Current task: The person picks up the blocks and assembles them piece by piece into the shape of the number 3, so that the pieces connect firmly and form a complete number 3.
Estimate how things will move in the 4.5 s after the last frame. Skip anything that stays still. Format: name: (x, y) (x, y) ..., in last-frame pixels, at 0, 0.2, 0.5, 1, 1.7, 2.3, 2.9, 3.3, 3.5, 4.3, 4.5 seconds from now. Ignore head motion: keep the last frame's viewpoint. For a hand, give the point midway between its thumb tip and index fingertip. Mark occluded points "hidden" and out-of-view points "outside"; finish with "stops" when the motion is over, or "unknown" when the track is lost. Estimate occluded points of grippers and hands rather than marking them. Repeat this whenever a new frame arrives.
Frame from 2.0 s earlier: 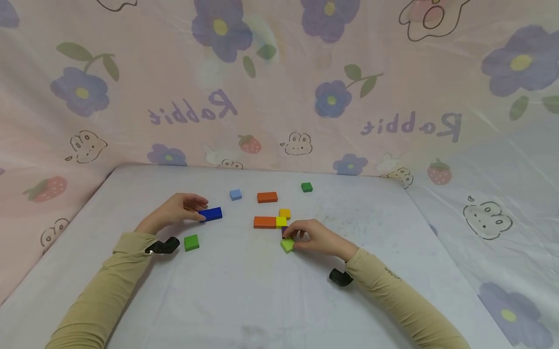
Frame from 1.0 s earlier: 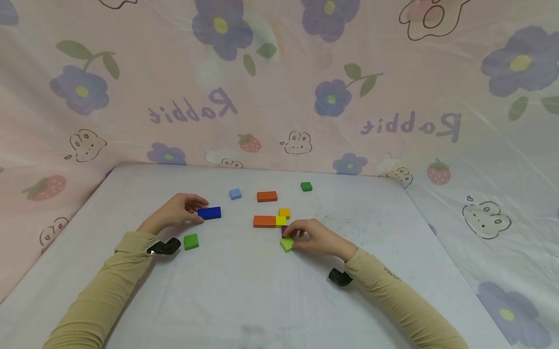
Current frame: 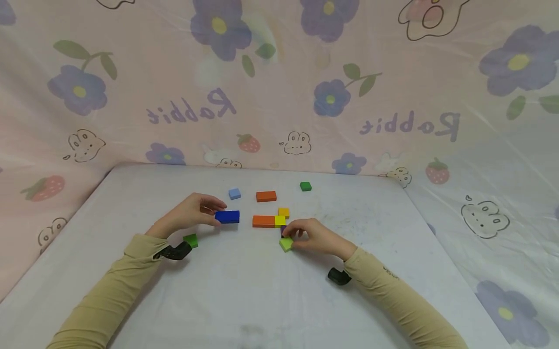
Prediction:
dark blue rectangular block: (227, 217) (237, 223) (245, 228) (259, 242) (268, 250) stops
left hand: (224, 217) (234, 223) (243, 228) (257, 241) (267, 250) (269, 251) (269, 251) (269, 251) (269, 251) (229, 225) (212, 221)

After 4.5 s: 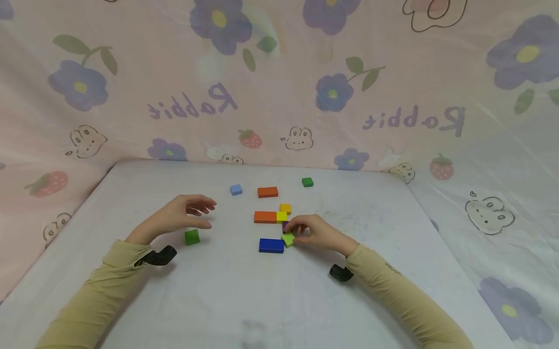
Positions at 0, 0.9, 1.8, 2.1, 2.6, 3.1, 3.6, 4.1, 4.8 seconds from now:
bright green square block: (192, 237) (192, 237) (192, 236) (192, 236) (195, 233) (215, 229) (233, 232) (243, 236) (248, 239)
left hand: (213, 217) (191, 234) (192, 239) (192, 240) (195, 236) (216, 232) (234, 235) (245, 239) (250, 243)

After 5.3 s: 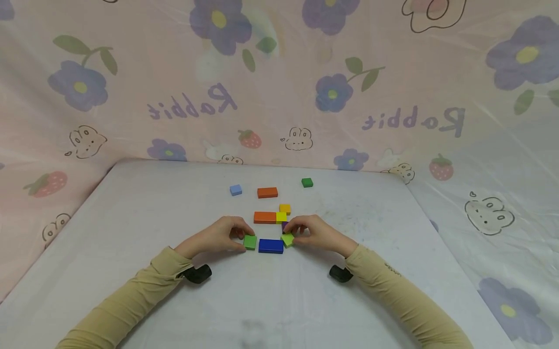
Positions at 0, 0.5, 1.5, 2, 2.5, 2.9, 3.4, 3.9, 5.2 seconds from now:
right hand: (291, 239) (291, 239) (291, 239) (291, 239) (291, 238) (291, 239) (292, 237) (300, 213) (320, 173)

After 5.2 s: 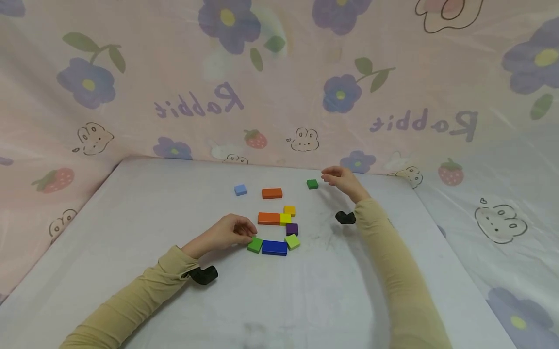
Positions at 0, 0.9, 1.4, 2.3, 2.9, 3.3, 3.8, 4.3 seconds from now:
dark green square block: (312, 184) (312, 184) (312, 183) (312, 184) (308, 185) (300, 189) (292, 194) (290, 196)
right hand: (326, 175) (318, 182) (315, 182) (314, 184) (309, 186) (301, 189) (293, 194) (290, 197)

